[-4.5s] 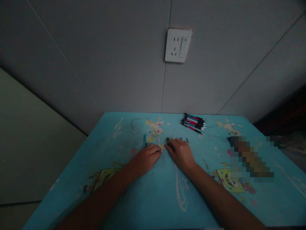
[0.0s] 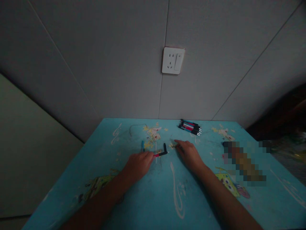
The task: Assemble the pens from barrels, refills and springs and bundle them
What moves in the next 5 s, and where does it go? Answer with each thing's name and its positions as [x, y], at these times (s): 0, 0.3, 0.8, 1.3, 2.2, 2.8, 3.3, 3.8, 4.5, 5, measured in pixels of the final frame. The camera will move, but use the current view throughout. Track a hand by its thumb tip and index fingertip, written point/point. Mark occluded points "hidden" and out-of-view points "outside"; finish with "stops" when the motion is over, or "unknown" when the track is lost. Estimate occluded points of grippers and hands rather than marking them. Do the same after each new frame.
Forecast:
red pen barrel: [155, 156] [157, 157] [158, 162] [158, 163] [158, 162] hidden hidden hidden hidden hidden
black pen grip section: [163, 153] [165, 156] [164, 161] [164, 162] [164, 160] [175, 156] [169, 160] [172, 157] [174, 156] [178, 150]
white pen refill: hidden hidden hidden hidden hidden [166, 154] [162, 160] [160, 155] [161, 156] [161, 153]
left hand: [153, 158]/[151, 160] [155, 159]/[153, 161] [156, 162]/[153, 166] [155, 164]/[152, 166] [156, 163]/[154, 163] [150, 159]/[159, 152] [157, 164]/[160, 158] [150, 159]/[156, 155] stops
right hand: [179, 147]/[175, 141] [174, 152]/[170, 147] [165, 162]/[164, 162] [164, 165]/[161, 162] [165, 164]/[161, 162] [172, 156]/[169, 156] [167, 163]/[164, 162] [171, 157]/[166, 156] [171, 156]/[168, 156] [176, 150]/[173, 150]

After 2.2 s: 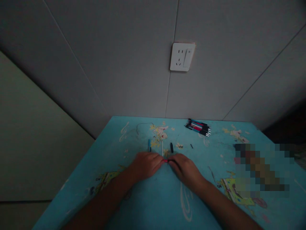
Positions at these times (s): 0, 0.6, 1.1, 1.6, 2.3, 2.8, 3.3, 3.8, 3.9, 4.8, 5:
black pen grip section: [171, 160] [182, 156] [176, 161] [179, 157] [181, 157] [185, 151] [201, 147] [200, 147] [200, 146] [196, 137] [197, 137]
white pen refill: hidden [172, 154] [169, 160] [167, 155] [168, 156] [168, 153] [159, 145] [162, 148] stops
left hand: [162, 163]/[160, 163] [157, 158]/[166, 151] [163, 163]/[166, 158] [156, 158]/[163, 154] [155, 160]/[163, 157] [156, 159]/[162, 155] [156, 156]/[159, 152] [161, 162]/[164, 156] [162, 163]/[164, 158] [163, 166]/[163, 160] [162, 166]/[163, 161]
right hand: [171, 164]/[168, 162] [179, 157]/[176, 157] [174, 163]/[170, 162] [178, 158]/[173, 156] [177, 157]/[174, 156] [183, 151]/[180, 151] [197, 146]/[199, 148] [196, 146]/[197, 147] [195, 146]/[196, 147] [196, 141]/[193, 135] [198, 140]/[194, 137]

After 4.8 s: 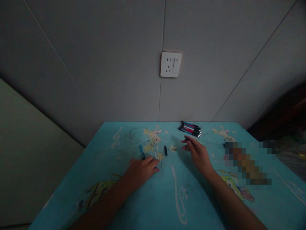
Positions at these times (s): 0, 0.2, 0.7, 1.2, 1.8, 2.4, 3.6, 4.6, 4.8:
black pen grip section: [188, 139] [189, 139] [183, 144] [172, 156] [168, 152] [167, 150] stops
right hand: [188, 142]/[185, 137] [189, 142]/[186, 139] [185, 145]/[182, 141] [171, 157]/[169, 154] [172, 157]/[169, 154] [171, 157]/[167, 153] [166, 160]/[162, 154] [165, 162]/[161, 158] [163, 163]/[160, 160]

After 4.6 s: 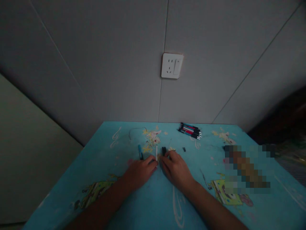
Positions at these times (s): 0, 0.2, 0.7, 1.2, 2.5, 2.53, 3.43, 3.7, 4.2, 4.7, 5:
red pen barrel: hidden hidden [155, 161] [155, 163] [149, 155] [149, 155] hidden hidden hidden hidden hidden
blue pen barrel: [141, 152] [141, 152] [141, 152] [141, 152] [141, 152] [141, 152] [141, 152] [141, 154] [140, 147] [143, 146] [155, 159]
left hand: [155, 167]/[157, 165] [155, 166]/[156, 165] [154, 165]/[158, 159] [156, 165]/[157, 162] [148, 151]/[146, 146] [148, 151]/[145, 146] [137, 147]/[141, 144] [147, 159]/[145, 153] [139, 156]/[141, 151] [140, 151]/[143, 145] [146, 161]/[153, 156]
right hand: [163, 163]/[160, 158] [162, 164]/[159, 161] [162, 165]/[158, 157] [162, 165]/[160, 163] [161, 166]/[158, 166] [161, 166]/[158, 166] [159, 172]/[155, 169] [159, 173]/[154, 170] [159, 174]/[154, 172] [159, 176]/[153, 174] [165, 166]/[163, 152]

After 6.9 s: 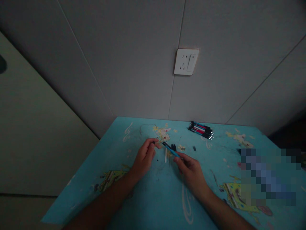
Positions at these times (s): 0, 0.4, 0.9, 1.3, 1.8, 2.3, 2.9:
blue pen barrel: [171, 150] [169, 153] [166, 157] [152, 151] [150, 143] [149, 147] [148, 149]
left hand: [154, 144]/[158, 141] [161, 149]/[160, 145] [161, 149]/[161, 147] [152, 144]/[154, 140] [151, 144]/[154, 139] [148, 143]/[152, 136] [146, 141]/[148, 136]
right hand: [175, 158]/[172, 154] [174, 160]/[171, 156] [170, 167]/[166, 160] [170, 167]/[164, 161] [170, 168]/[164, 164] stops

